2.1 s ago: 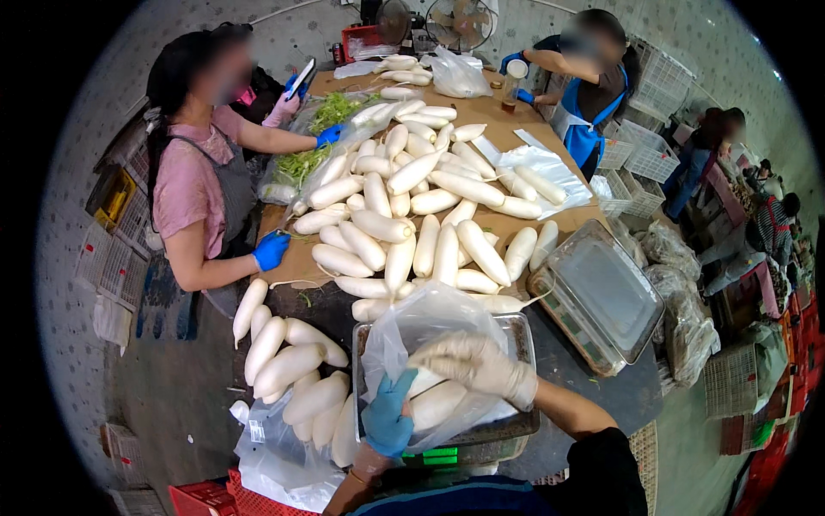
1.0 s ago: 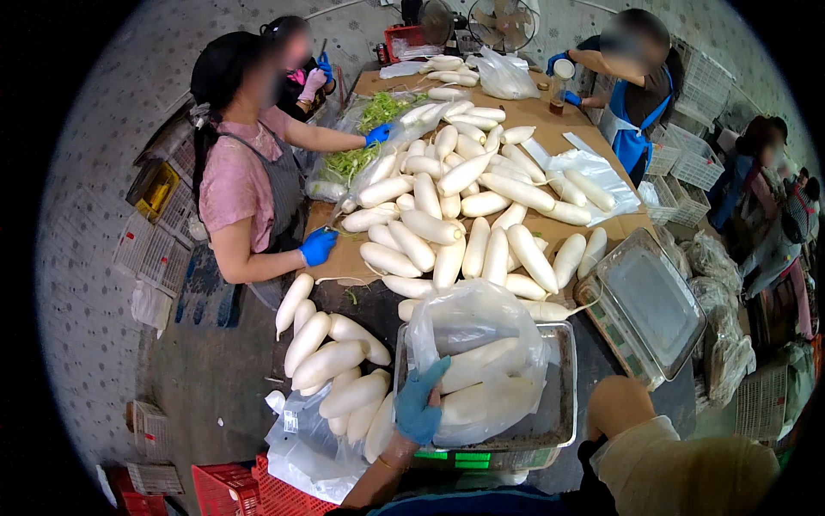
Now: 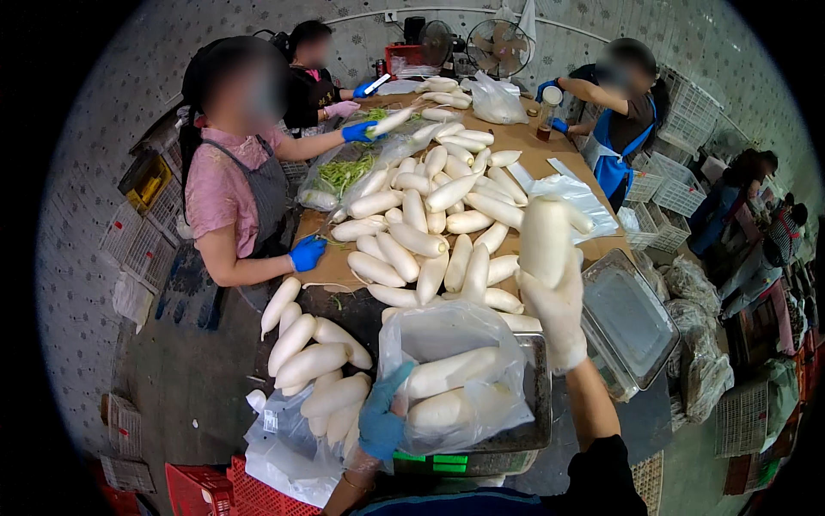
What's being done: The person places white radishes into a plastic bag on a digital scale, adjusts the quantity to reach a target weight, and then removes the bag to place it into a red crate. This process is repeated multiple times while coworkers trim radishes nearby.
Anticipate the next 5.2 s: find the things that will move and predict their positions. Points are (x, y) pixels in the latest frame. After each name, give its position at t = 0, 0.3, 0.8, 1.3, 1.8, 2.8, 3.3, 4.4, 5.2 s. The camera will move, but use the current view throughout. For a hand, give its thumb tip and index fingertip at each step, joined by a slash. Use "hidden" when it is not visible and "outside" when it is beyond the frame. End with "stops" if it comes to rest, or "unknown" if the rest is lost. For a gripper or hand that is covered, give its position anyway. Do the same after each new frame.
translucent plastic bag of radishes: (454, 374) (452, 372) (445, 388) (446, 385) (446, 385) (448, 387) (441, 387) (451, 396) (451, 408)
thick white radish: (545, 243) (438, 391) (445, 383) stops
long white radish: (476, 273) (476, 273) (476, 273) (476, 273) (476, 273) (467, 296) (542, 352) (443, 439) (443, 439)
left hand: (403, 398)/(408, 368) (384, 404)/(385, 371) (373, 424)/(363, 383) (331, 446)/(310, 411) (352, 451)/(333, 419) (338, 419)/(344, 398) (386, 423)/(348, 388) (397, 449)/(361, 412) (395, 453)/(338, 402)
right hand: (517, 280)/(536, 243) (445, 409)/(431, 360) (478, 405)/(468, 361) (564, 412)/(563, 392) (542, 403)/(540, 384) (479, 298)/(483, 276) (496, 394)/(511, 343) (496, 422)/(513, 392) (464, 436)/(460, 407)

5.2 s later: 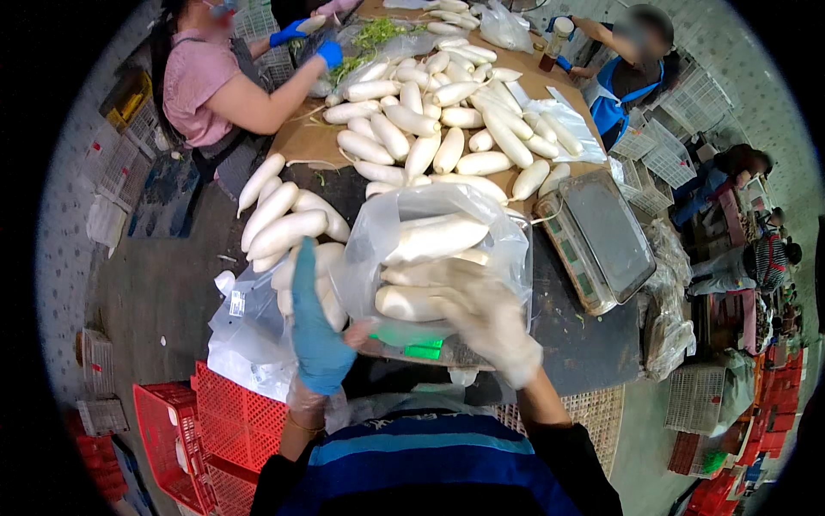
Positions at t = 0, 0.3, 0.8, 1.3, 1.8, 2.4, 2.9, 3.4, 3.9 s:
translucent plastic bag of radishes: (436, 264) (435, 258) (433, 267) (435, 266) (436, 271) (434, 275) (425, 280) (432, 280) (434, 280)
long white radish: (423, 303) (423, 303) (417, 304) (410, 308) (441, 289) (518, 141) (468, 151) stops
left hand: (372, 311)/(316, 249) (355, 295)/(336, 253) (352, 300)/(344, 273) (355, 301)/(349, 276) (367, 300)/(359, 281) (349, 262)/(347, 251) (337, 206)/(336, 198) (340, 201)/(338, 193) (338, 198)/(336, 191)
right hand: (447, 299)/(446, 263) (422, 269)/(423, 214) (422, 322)/(436, 296) (419, 329)/(424, 303) (434, 325)/(435, 281) (520, 143)/(520, 142) (458, 169)/(475, 154) stops

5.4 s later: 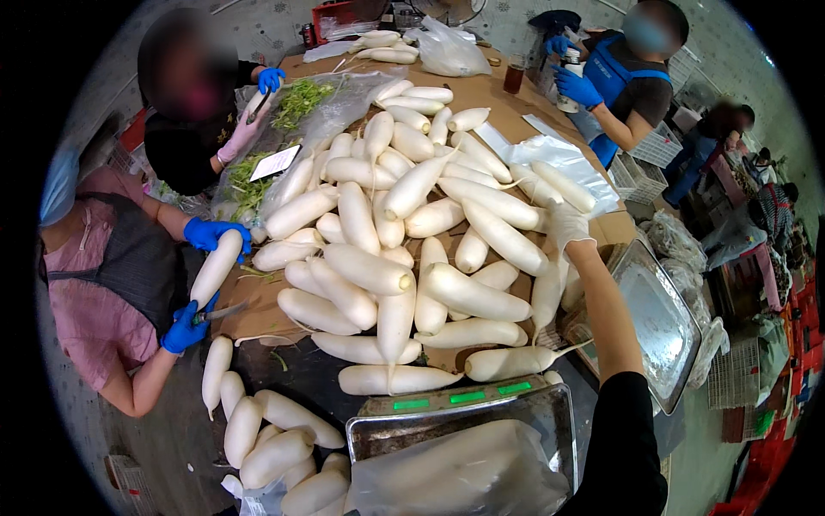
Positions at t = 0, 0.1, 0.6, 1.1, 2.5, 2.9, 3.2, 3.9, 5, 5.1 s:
translucent plastic bag of radishes: (458, 471) (459, 471) (460, 474) (456, 494) (464, 510) outside outside outside outside (477, 508)
short white radish: (544, 221) (549, 222) (559, 219) (600, 455) outside hidden hidden hidden hidden hidden
left hand: (304, 413)/(295, 394) (307, 409)/(298, 391) (316, 432)/(306, 411) outside/(353, 507) outside outside outside outside outside (355, 473)/(412, 493)
right hand: (549, 209)/(548, 203) (556, 217)/(557, 211) (577, 224)/(576, 213) (630, 478)/(651, 429) (543, 483)/(558, 462) outside outside outside (531, 510)/(539, 504) outside/(522, 513)

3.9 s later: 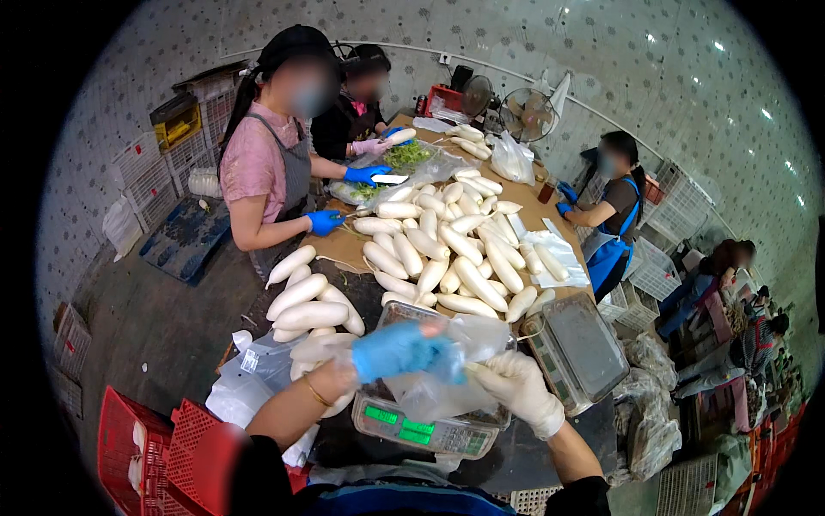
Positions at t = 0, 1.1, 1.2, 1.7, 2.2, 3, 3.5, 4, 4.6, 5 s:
translucent plastic bag of radishes: (445, 372) (470, 369) (459, 367) (444, 345) (430, 350) (444, 371) (437, 368) (443, 367) (435, 376) outside
left hand: (439, 331)/(445, 361) (418, 330)/(431, 361) (393, 300)/(420, 317) (445, 384)/(472, 377) (463, 409)/(471, 408) (417, 325)/(431, 336) (447, 377)/(458, 364) (447, 370)/(454, 363) (445, 359)/(448, 352) (298, 495)/(284, 477)
right hand: (474, 380)/(469, 380) (475, 408)/(482, 401) (462, 428)/(465, 420) (506, 389)/(475, 365) (483, 390)/(463, 358) (455, 426)/(452, 416) (458, 426)/(461, 401) (486, 462)/(475, 472) (485, 453)/(476, 466) (504, 435)/(498, 441)

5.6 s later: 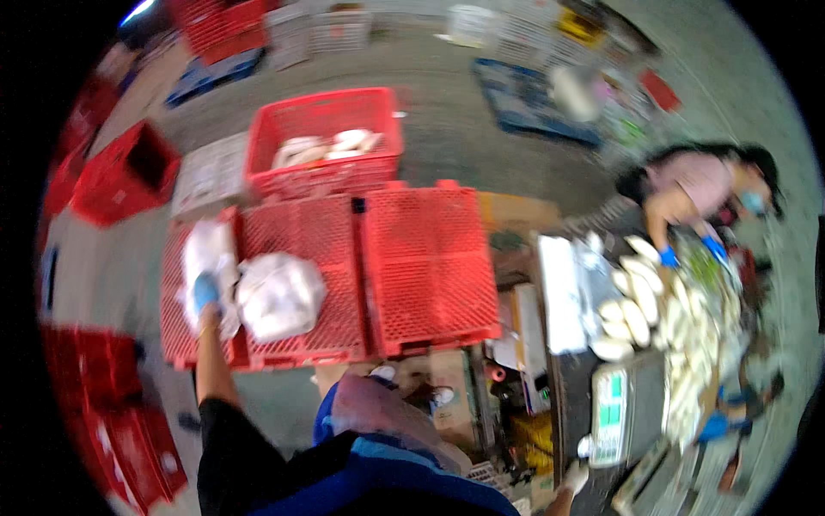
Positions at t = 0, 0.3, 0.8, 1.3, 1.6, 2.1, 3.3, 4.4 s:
translucent plastic bag of radishes: (210, 264) (220, 300) hidden hidden hidden hidden hidden hidden
left hand: (209, 283)/(208, 280) (314, 269)/(314, 262) (568, 305)/(588, 283) (591, 288)/(597, 275) (646, 264)/(652, 259) (654, 246)/(658, 248) stops
right hand: (576, 459)/(578, 461) (563, 467)/(563, 473) (575, 486)/(583, 491) (565, 483)/(574, 489) stops

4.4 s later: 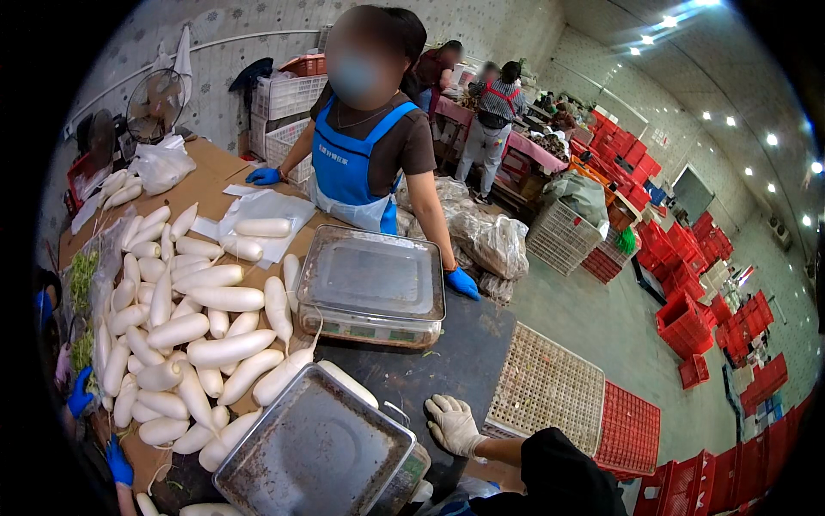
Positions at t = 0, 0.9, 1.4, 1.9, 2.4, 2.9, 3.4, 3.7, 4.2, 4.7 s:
left hand: (119, 453)/(113, 435) (115, 448)/(110, 433) (119, 455)/(112, 436) (114, 450)/(108, 436) (118, 449)/(110, 432) outside outside outside unknown

